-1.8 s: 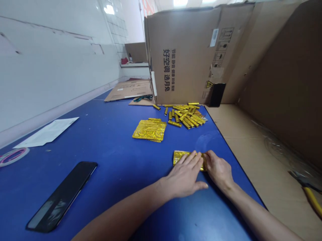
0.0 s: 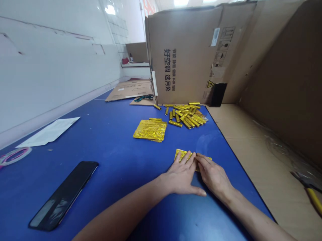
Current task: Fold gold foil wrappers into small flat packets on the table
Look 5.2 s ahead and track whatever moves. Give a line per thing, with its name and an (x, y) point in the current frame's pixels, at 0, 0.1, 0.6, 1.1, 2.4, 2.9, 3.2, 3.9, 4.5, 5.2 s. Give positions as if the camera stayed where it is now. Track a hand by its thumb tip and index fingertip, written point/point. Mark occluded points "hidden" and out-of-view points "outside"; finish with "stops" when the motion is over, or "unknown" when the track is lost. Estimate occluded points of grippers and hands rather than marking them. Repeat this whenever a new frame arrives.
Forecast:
left hand: (208, 196)/(199, 158) (207, 193)/(196, 156) (204, 184)/(190, 154) (204, 184)/(191, 153) (189, 156)/(182, 146) (181, 151)/(181, 153) (183, 152)/(181, 154) (181, 148)/(182, 150) (215, 195)/(204, 161) (215, 195)/(207, 163)
right hand: (200, 164)/(193, 156) (201, 164)/(193, 155) (205, 163)/(195, 153) (206, 164)/(196, 154) (196, 165)/(197, 153) (200, 161)/(200, 148) (208, 151)/(206, 152) (208, 152)/(206, 157) (206, 155)/(205, 157) (206, 154)/(203, 157)

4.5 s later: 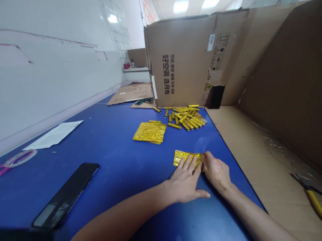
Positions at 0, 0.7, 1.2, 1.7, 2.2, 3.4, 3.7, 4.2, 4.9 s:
left hand: (212, 196)/(202, 163) (212, 197)/(205, 165) (198, 181)/(186, 154) (192, 176)/(182, 153) (188, 169)/(181, 150) (184, 160)/(182, 157) (183, 159)/(183, 159) (184, 155)/(184, 158) (182, 152)/(184, 156)
right hand: (204, 157)/(203, 159) (204, 156)/(202, 158) (202, 161)/(198, 161) (185, 176)/(186, 158) (186, 173)/(188, 155) (201, 160)/(198, 153) (206, 152)/(206, 145) (206, 153)/(205, 158) (207, 152)/(206, 160)

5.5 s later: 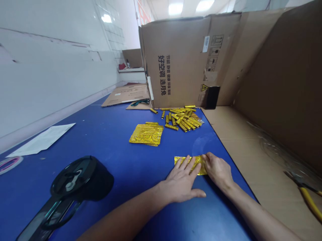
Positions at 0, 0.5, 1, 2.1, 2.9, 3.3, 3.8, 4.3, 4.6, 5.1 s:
gold foil sheet with tan paper backing: (193, 165) (194, 166) (189, 160) (186, 157) (187, 156) (187, 156) (189, 160) (191, 165) (192, 164) (191, 162)
right hand: (204, 156)/(205, 162) (207, 156)/(208, 160) (189, 172)/(191, 155) (194, 169)/(191, 159) (198, 163)/(193, 161) (198, 162)/(192, 160) (201, 157)/(199, 162) (202, 158)/(202, 163) (203, 157)/(203, 160) (186, 173)/(188, 156)

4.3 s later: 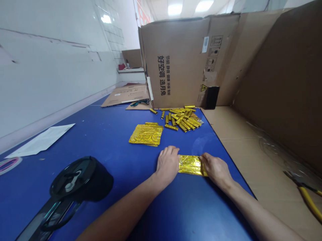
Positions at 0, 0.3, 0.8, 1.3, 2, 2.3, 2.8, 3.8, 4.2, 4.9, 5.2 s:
gold foil sheet with tan paper backing: (191, 165) (192, 164) (190, 162) (190, 160) (191, 160) (190, 159) (188, 160) (190, 160) (188, 159) stops
left hand: (179, 157)/(182, 153) (203, 187)/(197, 162) (200, 183)/(196, 159) (192, 176)/(183, 152) unknown
right hand: (202, 158)/(202, 164) (203, 157)/(202, 160) (185, 174)/(188, 156) (192, 169)/(194, 154) (197, 168)/(200, 151) (199, 165)/(198, 156) (202, 161)/(198, 160) (206, 153)/(208, 153) (207, 153)/(207, 153) (197, 171)/(196, 165) (198, 169)/(194, 165)

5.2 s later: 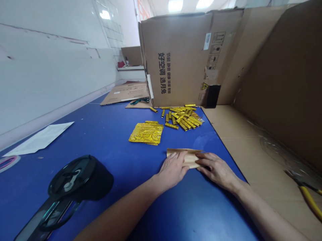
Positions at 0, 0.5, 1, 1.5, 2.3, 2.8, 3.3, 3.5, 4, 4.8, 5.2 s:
gold foil sheet with tan paper backing: (187, 158) (187, 156) (189, 157) (188, 156) (188, 155) (186, 154) (187, 153) (187, 153) (190, 152) stops
left hand: (188, 168)/(189, 155) (180, 163)/(184, 156) (176, 160)/(178, 159) (176, 159)/(175, 159) (175, 159)/(174, 157) (174, 158)/(175, 156) (171, 153)/(171, 152) (182, 165)/(184, 165) (185, 167)/(183, 161) (185, 164)/(183, 149) (184, 183)/(183, 161)
right hand: (199, 168)/(195, 164) (202, 160)/(201, 164) (204, 159)/(204, 164) (203, 161)/(203, 164) (202, 161)/(203, 164) (190, 172)/(186, 167) (185, 176)/(184, 166) (186, 175)/(184, 168) (189, 173)/(190, 171) (190, 171)/(183, 164) (190, 172)/(185, 165)

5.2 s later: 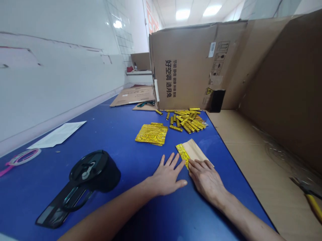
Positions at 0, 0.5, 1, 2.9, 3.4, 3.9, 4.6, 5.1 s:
black smartphone: (69, 197) (69, 197) (69, 197) (72, 201) (73, 212) (71, 218) (96, 191) (85, 198)
right hand: (192, 172)/(187, 165) (191, 172)/(187, 166) (191, 172)/(188, 166) (190, 172)/(187, 165) (190, 173)/(187, 166) (190, 174)/(188, 167) (190, 176)/(189, 167) (196, 178)/(191, 167)

